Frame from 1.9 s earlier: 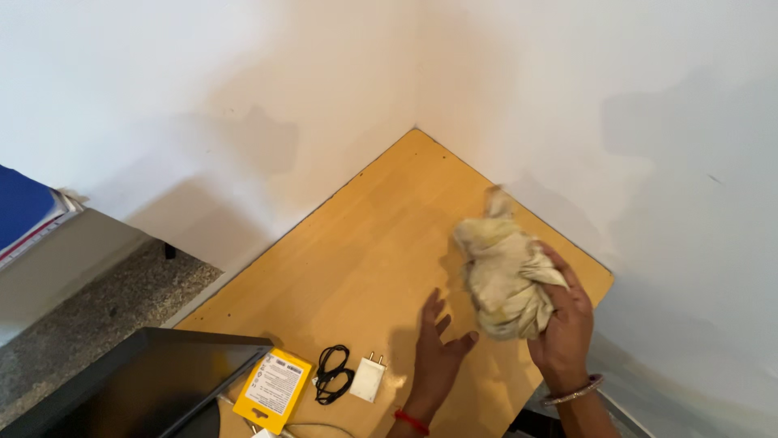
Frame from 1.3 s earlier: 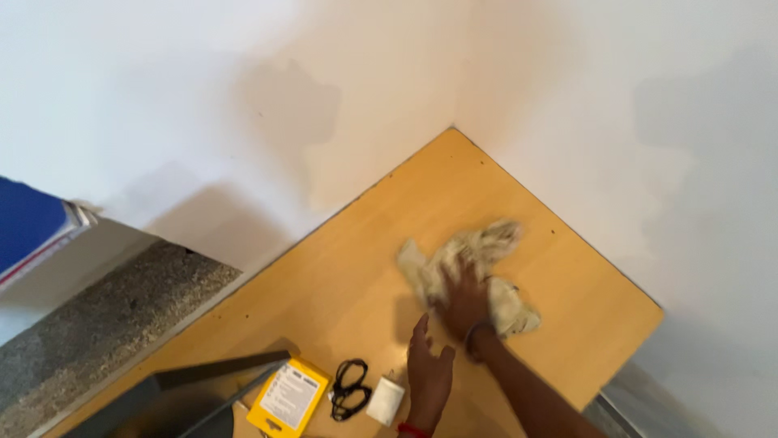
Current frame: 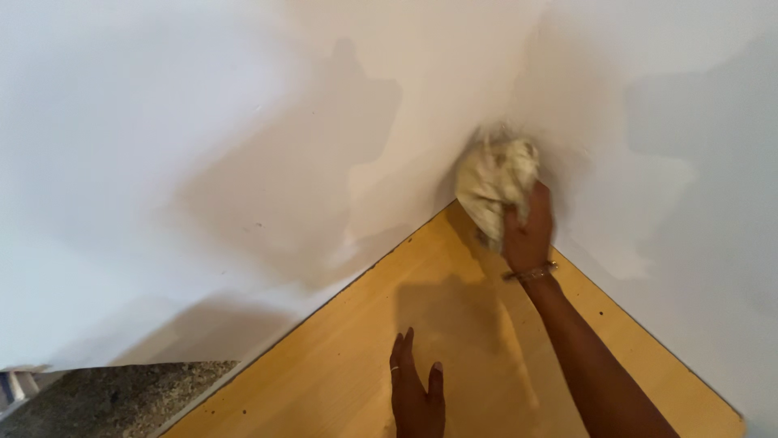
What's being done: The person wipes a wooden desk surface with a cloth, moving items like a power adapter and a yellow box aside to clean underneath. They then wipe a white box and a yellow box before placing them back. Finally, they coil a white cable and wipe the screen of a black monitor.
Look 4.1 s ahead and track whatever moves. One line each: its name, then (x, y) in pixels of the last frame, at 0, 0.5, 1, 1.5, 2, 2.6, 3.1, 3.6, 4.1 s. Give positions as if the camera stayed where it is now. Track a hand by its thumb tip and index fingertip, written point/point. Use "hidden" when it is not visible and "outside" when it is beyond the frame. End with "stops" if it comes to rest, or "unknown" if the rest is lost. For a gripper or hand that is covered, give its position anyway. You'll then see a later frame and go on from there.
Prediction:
beige cleaning cloth: (496, 183) (298, 413) (560, 305) (615, 401) outside outside outside outside (449, 342)
left hand: (435, 364)/(407, 328) (346, 386)/(305, 382) (452, 424)/(449, 379) outside outside outside outside outside outside/(417, 410)
right hand: (509, 210)/(520, 184) (333, 424)/(315, 402) (541, 340)/(549, 307) (593, 435)/(599, 398) outside outside outside outside/(581, 424) (455, 386)/(439, 365)

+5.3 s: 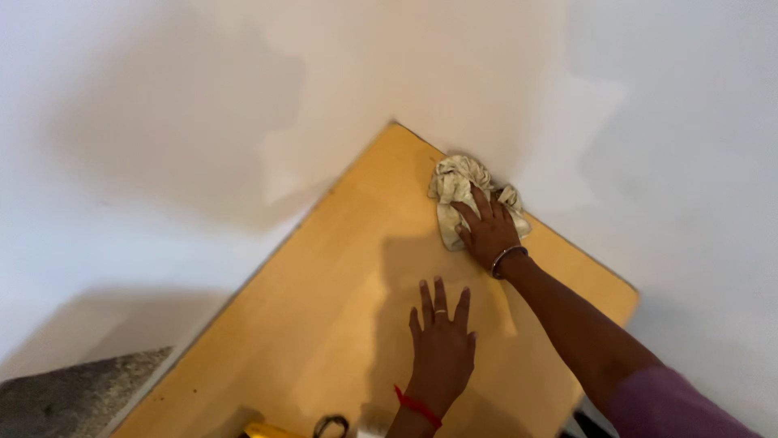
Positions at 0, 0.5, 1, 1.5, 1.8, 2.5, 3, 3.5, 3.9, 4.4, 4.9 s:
beige cleaning cloth: (468, 197) (573, 343) outside outside outside outside outside outside outside outside outside
white power adapter: (371, 433) (371, 433) (371, 433) hidden hidden hidden outside outside outside outside outside
left hand: (471, 337)/(461, 290) outside/(524, 423) outside outside outside outside outside/(361, 437) outside outside outside outside
right hand: (459, 230)/(457, 204) (532, 355)/(545, 325) outside outside outside outside outside/(482, 406) outside/(423, 419) outside outside/(450, 400) outside

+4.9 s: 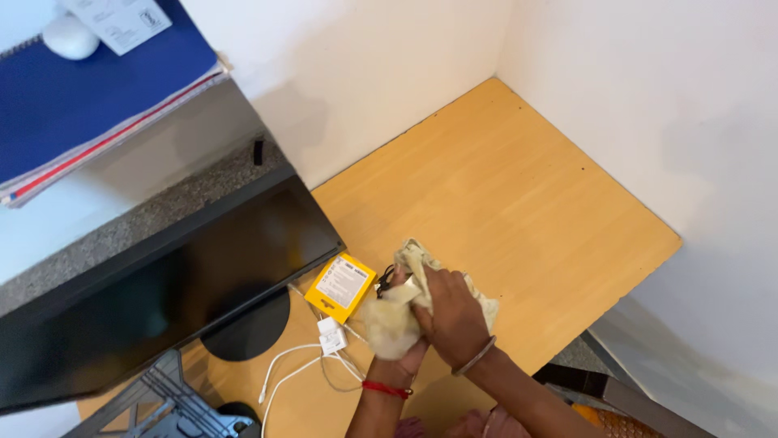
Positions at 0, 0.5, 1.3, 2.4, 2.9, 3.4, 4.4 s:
beige cleaning cloth: (416, 304) (411, 297) (441, 308) (480, 301) (480, 301) hidden hidden
white power adapter: (427, 315) (425, 331) (408, 343) (391, 354) stops
coiled black cable: (385, 281) (385, 281) (385, 281) (393, 291) (403, 300) stops
white product box: (124, 21) (124, 21) (124, 21) (124, 21) (124, 21) (124, 21) outside
left hand: (395, 279)/(416, 268) (409, 297)/(424, 292) (409, 318)/(406, 331) (384, 301)/(382, 296) (397, 287)/(390, 268) (173, 172)/(129, 113) (122, 98)/outside
right hand: (417, 306)/(425, 266) (431, 286)/(441, 288) (445, 300)/(439, 277) (414, 274)/(404, 264) (418, 270)/(405, 260) (215, 85)/(197, 65) (217, 47)/(176, 20)

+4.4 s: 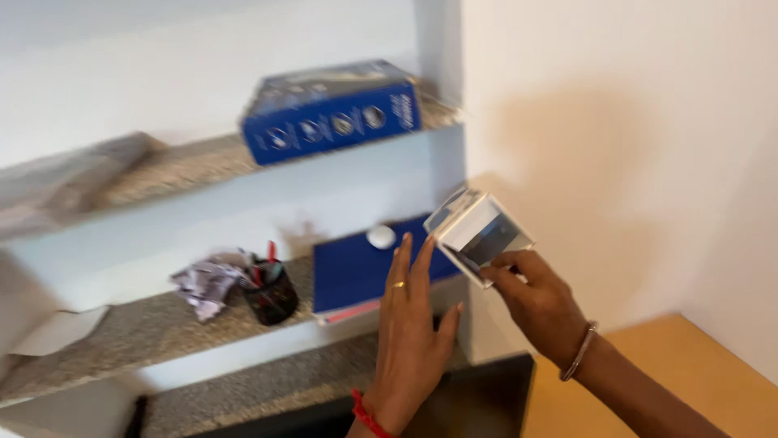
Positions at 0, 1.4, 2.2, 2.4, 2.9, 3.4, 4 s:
beige cleaning cloth: hidden outside (682, 430) outside outside (720, 411) outside
white product box: (479, 235) (589, 432) (627, 431) (596, 391) (618, 384) outside outside
left hand: (458, 308)/(426, 240) outside/(539, 425) (611, 401)/(602, 390) (563, 370)/(576, 362) (571, 378)/(595, 364) (613, 408)/(617, 378) outside/(603, 392)
right hand: (498, 281)/(485, 268) outside (681, 414)/(667, 381) outside/(695, 415) outside outside/(723, 393) outside

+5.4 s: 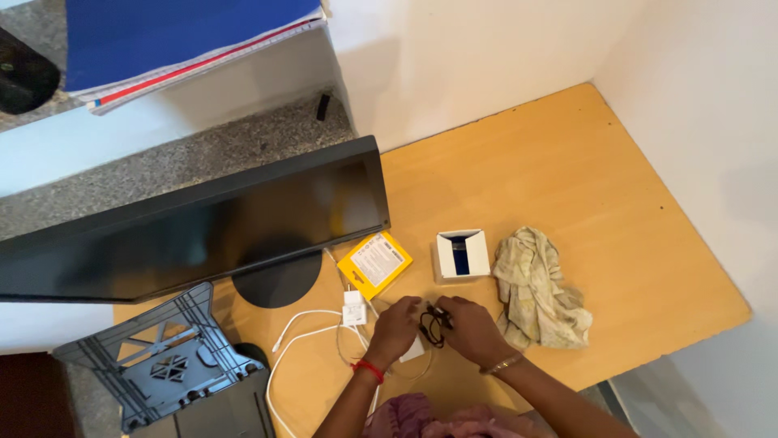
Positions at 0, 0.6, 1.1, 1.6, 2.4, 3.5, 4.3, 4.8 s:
coiled black cable: (433, 324) (462, 250) (458, 243) (465, 246) (458, 245) hidden hidden hidden
white product box: (461, 255) (461, 255) (461, 255) (461, 255) (461, 255) (458, 237) (593, 71) (609, 59)
left hand: (413, 316)/(420, 296) (448, 252)/(452, 231) (465, 258)/(458, 230) (458, 247)/(454, 220) (439, 258)/(437, 233) (435, 268)/(428, 248) (548, 138)/(543, 116) (570, 121)/(571, 98)
right hand: (442, 323)/(441, 308) (476, 263)/(479, 230) (480, 253)/(476, 230) (498, 244)/(478, 238) (470, 262)/(469, 242) (464, 275)/(464, 217) (566, 115)/(613, 90) (577, 110)/(633, 80)

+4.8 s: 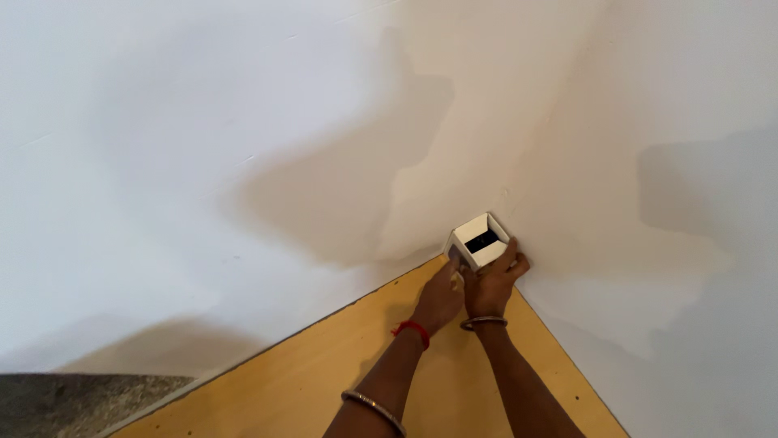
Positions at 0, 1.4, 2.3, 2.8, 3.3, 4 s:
white product box: (478, 243) (474, 273) stops
yellow earbuds box: hidden outside outside outside outside (440, 415)
left hand: (459, 287)/(456, 254) outside outside outside outside/(326, 437) outside
right hand: (465, 270)/(515, 238) outside outside outside outside (476, 426)/(464, 430)

